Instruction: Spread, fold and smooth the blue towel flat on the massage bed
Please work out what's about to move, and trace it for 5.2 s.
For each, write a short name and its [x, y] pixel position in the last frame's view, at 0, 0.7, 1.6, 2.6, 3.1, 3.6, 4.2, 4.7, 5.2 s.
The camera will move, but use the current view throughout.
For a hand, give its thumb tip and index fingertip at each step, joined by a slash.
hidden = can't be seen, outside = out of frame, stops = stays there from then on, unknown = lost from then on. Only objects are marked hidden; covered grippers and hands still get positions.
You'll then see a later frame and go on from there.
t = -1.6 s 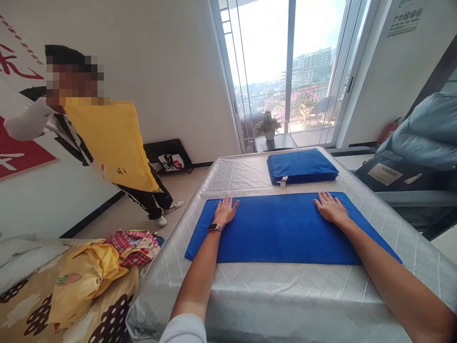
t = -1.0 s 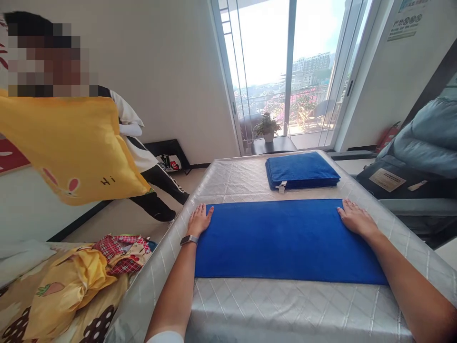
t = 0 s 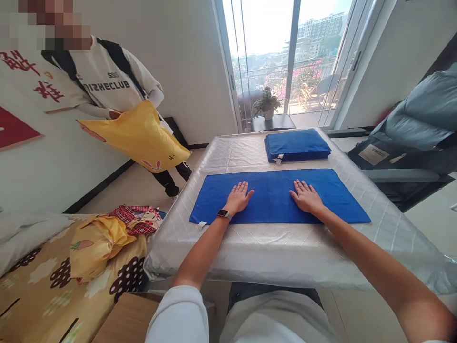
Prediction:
left hand: [253, 192]/[248, 184] [210, 204]/[199, 198] [204, 213]/[197, 203] [271, 193]/[264, 184] [212, 194]/[205, 187] [244, 183]/[239, 176] [268, 181]/[265, 174] [217, 178]/[211, 175] [214, 179]/[207, 176]
right hand: [290, 191]/[294, 182] [335, 196]/[339, 187] [340, 208]/[346, 197] [270, 192]/[274, 182] [331, 188]/[338, 181] [291, 178]/[290, 170] [268, 181]/[270, 173] [327, 176]/[333, 170] [325, 175]/[333, 170]

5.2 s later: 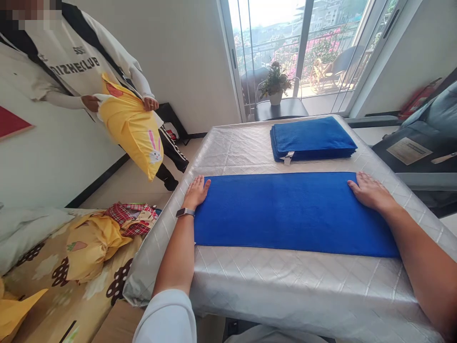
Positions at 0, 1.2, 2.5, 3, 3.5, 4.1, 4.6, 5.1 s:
left hand: [209, 182]/[202, 177] [223, 180]/[217, 175] [274, 185]/[267, 174] [273, 186]/[268, 176] [212, 183]/[206, 177] [213, 183]/[206, 177] [274, 182]/[270, 172] [274, 184]/[269, 175]
right hand: [349, 181]/[358, 173] [324, 182]/[329, 173] [279, 186]/[280, 176] [276, 186]/[279, 176] [346, 181]/[355, 174] [348, 180]/[355, 173] [274, 182]/[275, 172] [273, 184]/[276, 174]

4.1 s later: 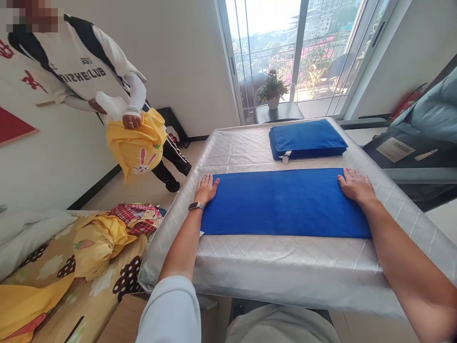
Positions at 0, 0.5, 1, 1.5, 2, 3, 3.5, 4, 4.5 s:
left hand: [217, 181]/[211, 176] [274, 178]/[270, 170] [274, 181]/[269, 173] [217, 180]/[212, 175] [223, 179]/[217, 173] [210, 195]/[203, 189] [269, 204]/[263, 189] [262, 205]/[258, 192] [262, 206]/[257, 193]
right hand: [340, 176]/[346, 170] [274, 179]/[275, 170] [273, 181]/[275, 173] [338, 177]/[345, 171] [343, 171]/[342, 163] [350, 189]/[359, 181] [299, 193]/[300, 176] [372, 187]/[371, 178] [329, 189]/[325, 179]

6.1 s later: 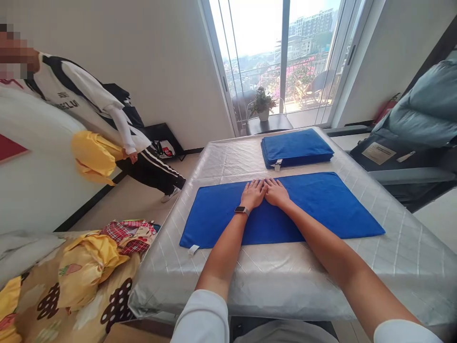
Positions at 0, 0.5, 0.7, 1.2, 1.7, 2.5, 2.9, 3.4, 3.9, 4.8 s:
left hand: [267, 186]/[264, 179] [219, 187]/[216, 182] [212, 188]/[208, 184] [212, 190]/[209, 185] [240, 186]/[240, 181] [216, 189]/[212, 184] [210, 189]/[204, 185] [256, 183]/[255, 178] [224, 189]/[220, 184] [249, 183]/[245, 178]
right hand: [262, 190]/[260, 181] [326, 177]/[334, 171] [329, 177]/[337, 171] [333, 176]/[340, 171] [280, 185]/[278, 178] [328, 179]/[333, 172] [328, 179]/[334, 173] [269, 186]/[268, 179] [317, 181]/[322, 173] [291, 183]/[292, 174]

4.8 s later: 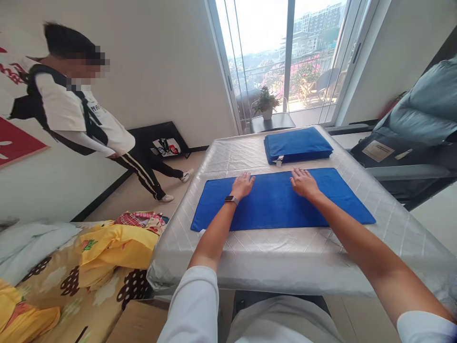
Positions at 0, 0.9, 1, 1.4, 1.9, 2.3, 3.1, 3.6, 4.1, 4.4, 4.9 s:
left hand: [253, 178]/[249, 174] [219, 185]/[213, 180] [220, 184]/[214, 180] [252, 184]/[249, 177] [234, 193]/[230, 186] [207, 199]/[204, 191] [245, 211]/[242, 199] [212, 217]/[206, 206] [268, 208]/[264, 195] [204, 218]/[198, 208] [265, 184]/[262, 177]
right hand: [291, 178]/[293, 170] [327, 178]/[332, 171] [327, 178]/[331, 170] [283, 185]/[283, 176] [309, 187]/[314, 178] [341, 193]/[337, 187] [285, 207]/[289, 194] [347, 207]/[352, 193] [281, 205]/[281, 193] [349, 203]/[352, 191] [265, 184]/[266, 176]

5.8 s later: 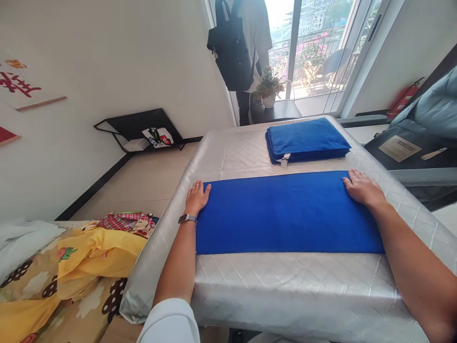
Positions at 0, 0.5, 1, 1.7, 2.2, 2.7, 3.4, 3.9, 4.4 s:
left hand: [209, 185]/[200, 181] [271, 188]/[265, 178] [228, 186]/[224, 179] unknown
right hand: [344, 178]/[350, 170] [268, 190]/[266, 179] [342, 181]/[346, 172] [349, 181]/[352, 174] [268, 199]/[265, 186] [316, 182]/[319, 172] [342, 180]/[344, 172] [342, 181]/[346, 172] [344, 181]/[349, 171]

